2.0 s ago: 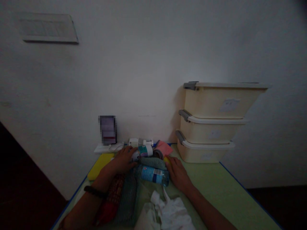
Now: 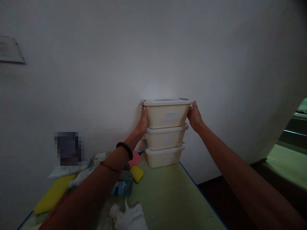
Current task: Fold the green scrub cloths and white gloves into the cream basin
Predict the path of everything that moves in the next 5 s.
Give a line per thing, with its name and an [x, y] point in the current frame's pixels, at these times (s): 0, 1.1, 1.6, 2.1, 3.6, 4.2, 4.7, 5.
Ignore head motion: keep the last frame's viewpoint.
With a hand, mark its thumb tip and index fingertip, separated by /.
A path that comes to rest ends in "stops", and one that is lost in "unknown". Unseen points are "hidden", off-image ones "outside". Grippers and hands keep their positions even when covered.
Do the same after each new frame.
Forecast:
cream plastic basin: [167, 116] [107, 162] [109, 175] [111, 188] [103, 194] [105, 197] [107, 200] [107, 200]
white lid with gray handle: [167, 102] [104, 138] [111, 158] [112, 163] [105, 163] [107, 169] stops
right hand: [196, 101]/[180, 103] [143, 132]/[136, 128] [134, 146]/[138, 141] [136, 149]/[137, 150] [130, 152]/[131, 151] [129, 155]/[131, 154] [131, 153]/[131, 153] [133, 155]/[132, 154]

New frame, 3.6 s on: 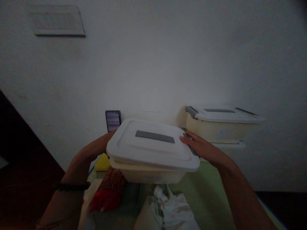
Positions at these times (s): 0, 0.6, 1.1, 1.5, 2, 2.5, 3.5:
cream plastic basin: [153, 172] [153, 176] [155, 179] [154, 179] [153, 178] [152, 175] [148, 177]
white lid with gray handle: [154, 142] [154, 148] [154, 149] [154, 149] [153, 148] [151, 146] [153, 148]
left hand: [127, 143]/[129, 139] [131, 133]/[130, 139] [131, 135]/[131, 129] stops
right hand: [179, 136]/[177, 136] [178, 140]/[176, 139] [181, 138]/[177, 138] [182, 140]/[177, 139] [183, 140]/[178, 135] [186, 139]/[177, 136] [160, 154]/[161, 140]

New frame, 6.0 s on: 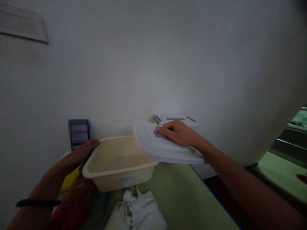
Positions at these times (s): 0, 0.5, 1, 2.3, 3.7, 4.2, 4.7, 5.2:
cream plastic basin: [120, 164] [122, 162] hidden [127, 161] [127, 161] [136, 162] [175, 172] [181, 171]
white lid with gray handle: [167, 142] [190, 163] [186, 179] [187, 188] stops
right hand: [155, 129]/[169, 139] [179, 154]/[187, 161] [177, 172]/[175, 167] [153, 145]/[150, 148] [153, 143]/[148, 145] [168, 139]/[161, 139] [193, 149]/[187, 151] [193, 155]/[191, 153]

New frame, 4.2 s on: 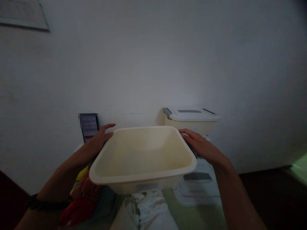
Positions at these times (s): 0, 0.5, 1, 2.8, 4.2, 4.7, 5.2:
cream plastic basin: [143, 159] [189, 172] [197, 171] [191, 170] stops
green scrub cloth: [105, 206] [105, 206] [105, 206] [107, 195] [91, 197] [99, 178] [101, 195]
white gloves: [146, 212] [146, 212] [146, 212] [134, 229] [153, 226] stops
right hand: [181, 134]/[172, 133] [214, 147]/[205, 149] [212, 153]/[208, 151] outside/[115, 213] [121, 195]/[126, 177] [126, 207]/[121, 196] [115, 206]/[130, 172]

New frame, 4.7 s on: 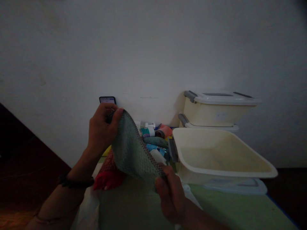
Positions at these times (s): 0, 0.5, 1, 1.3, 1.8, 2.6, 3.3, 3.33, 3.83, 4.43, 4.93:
green scrub cloth: [133, 151] [135, 168] [142, 182] [137, 192] [140, 185] [164, 141] [143, 147] [143, 148] [157, 147] [147, 143] [152, 160]
left hand: [122, 110]/[118, 111] [147, 137]/[145, 138] [144, 164]/[145, 161] [147, 175]/[148, 175] [135, 142]/[127, 149] [121, 118]/[119, 114] [149, 120]/[154, 117] [150, 121]/[156, 118] [134, 106]/[130, 116] [130, 105]/[132, 118] [159, 138]/[155, 144]
right hand: [156, 181]/[150, 171] [145, 179]/[156, 151] [163, 168]/[156, 167] [160, 172]/[156, 172] [161, 175]/[157, 174] [195, 105]/[192, 109] [162, 140]/[159, 123] [161, 140]/[157, 124] [181, 114]/[175, 119] [185, 133]/[180, 130] [178, 120]/[176, 127]

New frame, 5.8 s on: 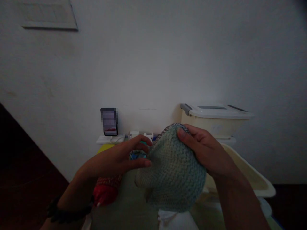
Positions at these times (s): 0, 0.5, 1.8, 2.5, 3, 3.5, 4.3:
green scrub cloth: [173, 169] [137, 154] [144, 132] [142, 137] [141, 135] [166, 144] [154, 137]
left hand: [150, 162]/[153, 150] [114, 120]/[116, 122] [114, 116]/[101, 101] [113, 112]/[100, 101] [115, 113]/[104, 106] [116, 128]/[115, 116] [117, 125]/[115, 118]
right hand: [175, 131]/[169, 140] [178, 166]/[178, 166] [181, 130]/[185, 112] [172, 135]/[185, 108] [169, 139]/[181, 101] [219, 110]/[204, 103] [186, 135]/[182, 125]

